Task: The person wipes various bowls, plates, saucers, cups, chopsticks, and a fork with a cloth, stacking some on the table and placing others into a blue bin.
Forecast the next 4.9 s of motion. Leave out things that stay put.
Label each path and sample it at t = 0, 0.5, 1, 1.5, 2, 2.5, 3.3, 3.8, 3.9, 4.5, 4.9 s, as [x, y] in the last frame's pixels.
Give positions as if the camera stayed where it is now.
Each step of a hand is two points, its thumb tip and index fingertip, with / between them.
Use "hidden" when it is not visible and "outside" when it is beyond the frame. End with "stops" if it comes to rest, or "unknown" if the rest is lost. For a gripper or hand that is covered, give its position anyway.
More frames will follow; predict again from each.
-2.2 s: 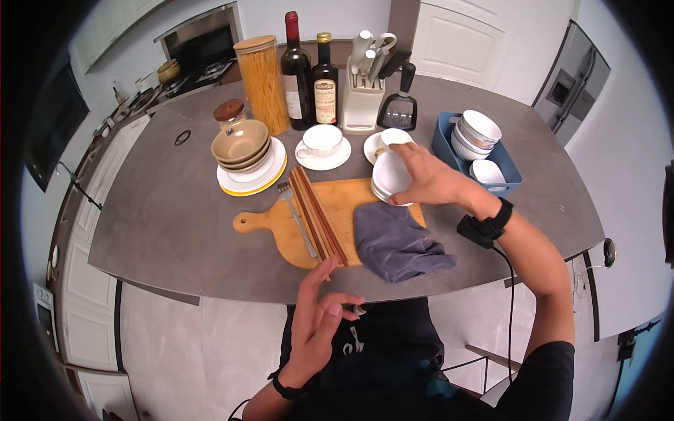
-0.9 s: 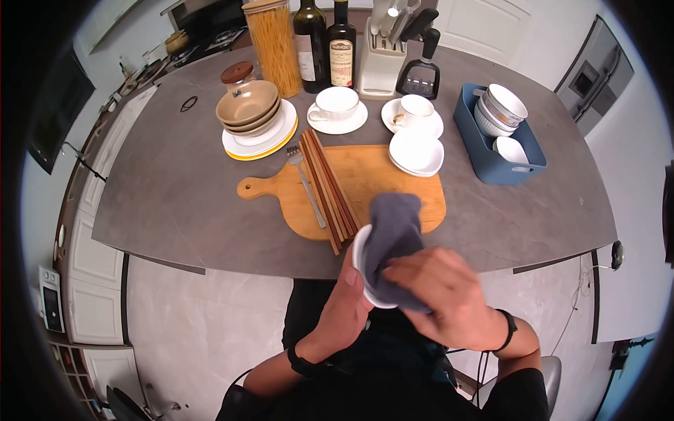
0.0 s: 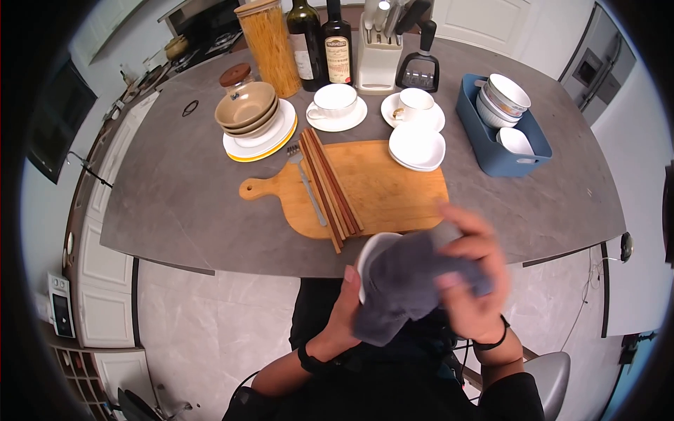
gray-purple cloth: [411, 282] [403, 300] [437, 215] [447, 214] [447, 214] [447, 214] [451, 292] [429, 255] [438, 250] [447, 256] [422, 294]
small white square dish: [373, 261] [379, 285] [369, 259] [509, 150] [517, 142] [510, 141] [517, 141] stops
left hand: [344, 262]/[387, 250] [367, 297]/[393, 252] [329, 280]/[361, 238] [367, 302]/[376, 228] [385, 316]/[381, 240] [387, 315]/[379, 242] [431, 301]/[420, 272] [395, 269]/[403, 239] [400, 289]/[407, 240] [403, 243]/[399, 211] [417, 291]/[426, 262]
right hand: [432, 274]/[442, 244] [399, 279]/[398, 246] [435, 209]/[454, 170] [537, 139]/[537, 144] [534, 139]/[540, 136] [504, 124]/[521, 120] [462, 268]/[453, 255] [479, 178]/[460, 205] [487, 163]/[465, 195] [497, 234]/[459, 219] [507, 291]/[434, 267]

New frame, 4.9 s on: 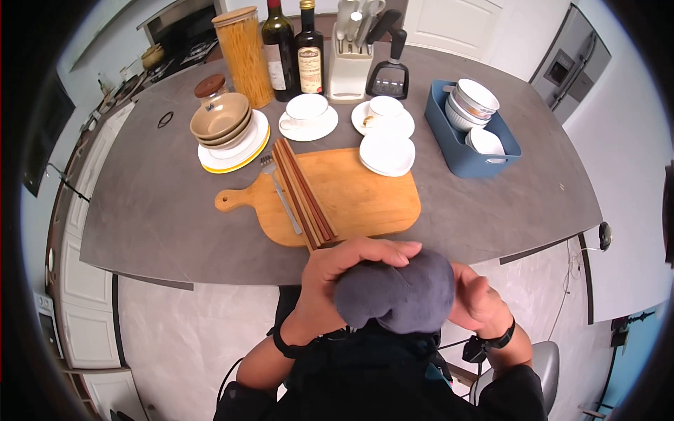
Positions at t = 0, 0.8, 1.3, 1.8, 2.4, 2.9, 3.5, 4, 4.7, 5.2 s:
gray-purple cloth: [400, 293] [430, 267] [432, 244] [464, 277] [486, 231] [431, 214] [442, 198] [426, 235] [379, 231] [413, 267]
small white square dish: [388, 153] [388, 153] [388, 153] [388, 153] [385, 155] [389, 176] [396, 215] [384, 206] [344, 237] [315, 236]
left hand: [395, 289]/[401, 261] [366, 261]/[356, 198] [378, 262]/[384, 236] [470, 236]/[464, 230] [382, 182]/[385, 175] [412, 252]/[420, 240] [397, 251]/[394, 239] [396, 254]/[394, 229] [326, 241]/[370, 216] [260, 236]/[307, 207]
right hand: [483, 283]/[409, 267] [473, 264]/[451, 254] [468, 272]/[480, 216] [514, 294]/[456, 238] [529, 233]/[496, 209] [429, 221]/[428, 181] [450, 189]/[411, 178] [421, 222]/[396, 216] [371, 291]/[358, 228] [457, 229]/[426, 221]

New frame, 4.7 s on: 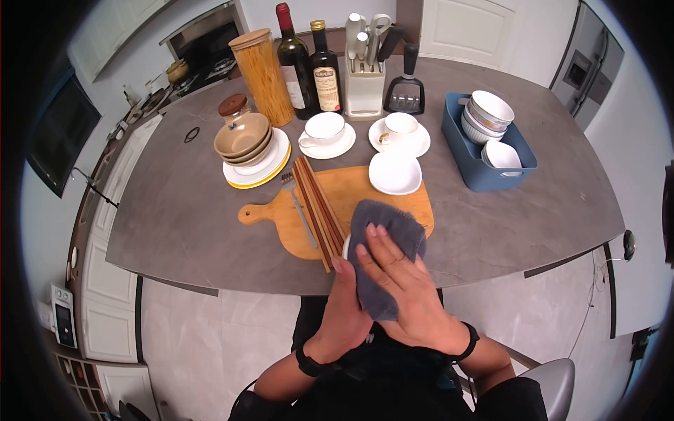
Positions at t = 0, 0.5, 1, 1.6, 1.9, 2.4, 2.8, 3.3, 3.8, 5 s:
gray-purple cloth: [385, 247] [415, 283] [443, 283] [402, 243] [414, 278] [415, 284] [433, 270] [454, 264] [470, 273] [442, 229]
small white square dish: [351, 253] [325, 250] [395, 292] [412, 278] [511, 140] [504, 155] stops
small white square dish: [395, 173] [395, 173] [395, 173] [395, 173] [395, 173] [395, 173] [395, 173] [395, 173] [395, 173] [402, 240]
left hand: [331, 256]/[378, 233] [272, 249]/[319, 223] [342, 263]/[396, 249] [348, 267]/[401, 250] [384, 280]/[404, 249] [392, 290]/[397, 249] [415, 284]/[419, 235] [421, 266]/[408, 218] [461, 264]/[460, 242] [392, 279]/[400, 268]
right hand: [376, 303]/[362, 245] [460, 246]/[433, 237] [436, 233]/[423, 234] [442, 246]/[444, 247] [527, 132]/[533, 134] [519, 160]/[526, 145] [475, 300]/[432, 223] [457, 274]/[452, 251] [528, 280]/[463, 238] [444, 213]/[412, 201]

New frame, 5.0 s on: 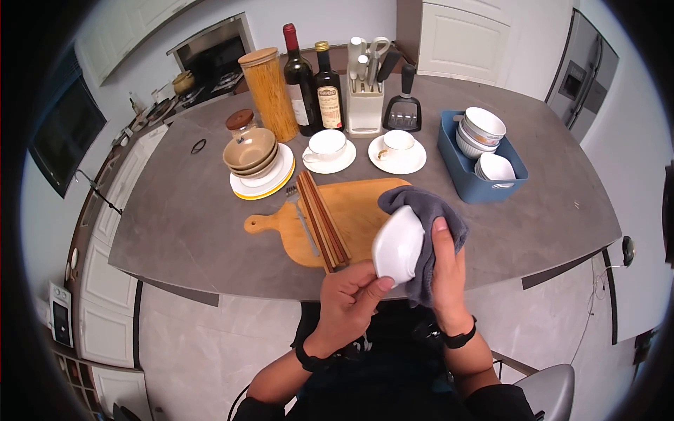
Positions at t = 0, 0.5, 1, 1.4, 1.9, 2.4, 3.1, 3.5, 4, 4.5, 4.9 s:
gray-purple cloth: [432, 232] [407, 272] [407, 281] [376, 273] [449, 178] [384, 219] stops
small white square dish: [398, 246] [381, 226] [344, 267] [348, 262] [327, 268] [393, 264] [499, 165] [491, 167] stops
left hand: [388, 281]/[396, 271] [371, 273]/[381, 248] [298, 263]/[340, 239] [330, 272]/[359, 245] [278, 277]/[312, 247] [370, 291]/[381, 238] [374, 290]/[377, 253] [383, 293]/[376, 255] [352, 292]/[336, 250] [291, 271]/[271, 243] [276, 267]/[258, 238]
right hand: [435, 219]/[406, 210] [399, 248]/[388, 234] [404, 265]/[397, 257] [370, 304]/[363, 274] [436, 194]/[443, 177] [420, 242]/[410, 241] [519, 159]/[519, 156] [479, 173]/[492, 158] [491, 172]/[494, 168] [293, 234]/[320, 205] [315, 220]/[323, 199]

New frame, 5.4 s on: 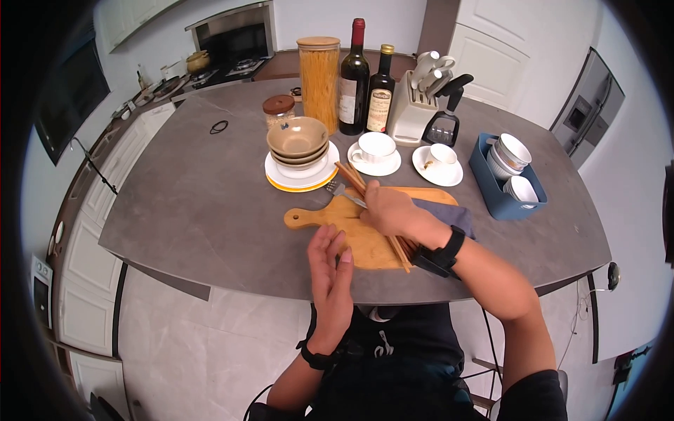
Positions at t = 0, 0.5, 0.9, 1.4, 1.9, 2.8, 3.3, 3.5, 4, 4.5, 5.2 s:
bunch of wooden chopsticks and a fork: [379, 215] [405, 203] [450, 201] [515, 168] [523, 174] [508, 184] stops
left hand: [347, 254]/[329, 226] [395, 250]/[416, 236] [400, 246]/[417, 243] [402, 256]/[404, 243] [371, 257]/[366, 243] [374, 261]/[375, 251] [374, 263]/[375, 251] [377, 264]/[372, 245] [381, 269]/[352, 235] [377, 267]/[353, 236] [364, 266]/[351, 239]
right hand: [366, 211]/[377, 199] [397, 203]/[397, 195] [438, 207]/[435, 202] [504, 183]/[493, 186] [514, 181]/[520, 188] [501, 177]/[502, 182] [507, 190]/[511, 176] [466, 246]/[482, 212] [445, 268]/[467, 220] [443, 269]/[465, 219] [440, 272]/[462, 219]

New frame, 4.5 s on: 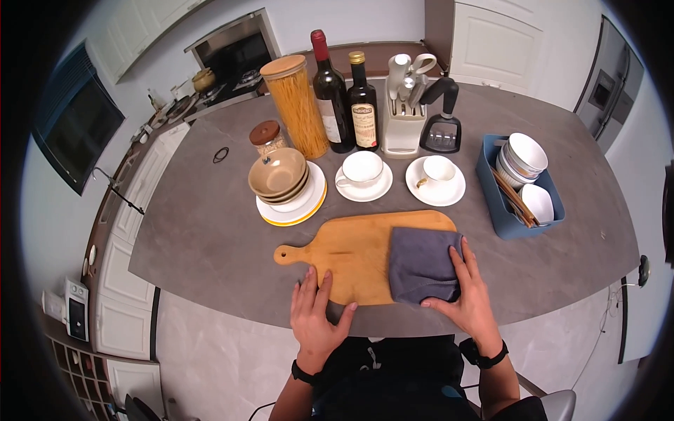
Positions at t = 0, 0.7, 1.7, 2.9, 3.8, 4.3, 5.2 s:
gray-purple cloth: [424, 265] [424, 265] [416, 259] [391, 286] [439, 257] [378, 263] [427, 238]
tan ceramic bowl: [278, 173] [278, 173] [278, 173] [278, 173] [277, 170] [305, 198] [380, 270]
left hand: [354, 303]/[328, 274] [342, 301]/[328, 276] [376, 298]/[366, 270] [372, 272]/[377, 255] [263, 182]/[267, 180] [368, 302]/[365, 273] [360, 309]/[349, 285]
right hand: [424, 306]/[454, 249] [421, 308]/[451, 250] [436, 268]/[448, 233] [440, 276]/[410, 255] [488, 251]/[454, 239] [360, 324]/[345, 270] [433, 228]/[394, 217]

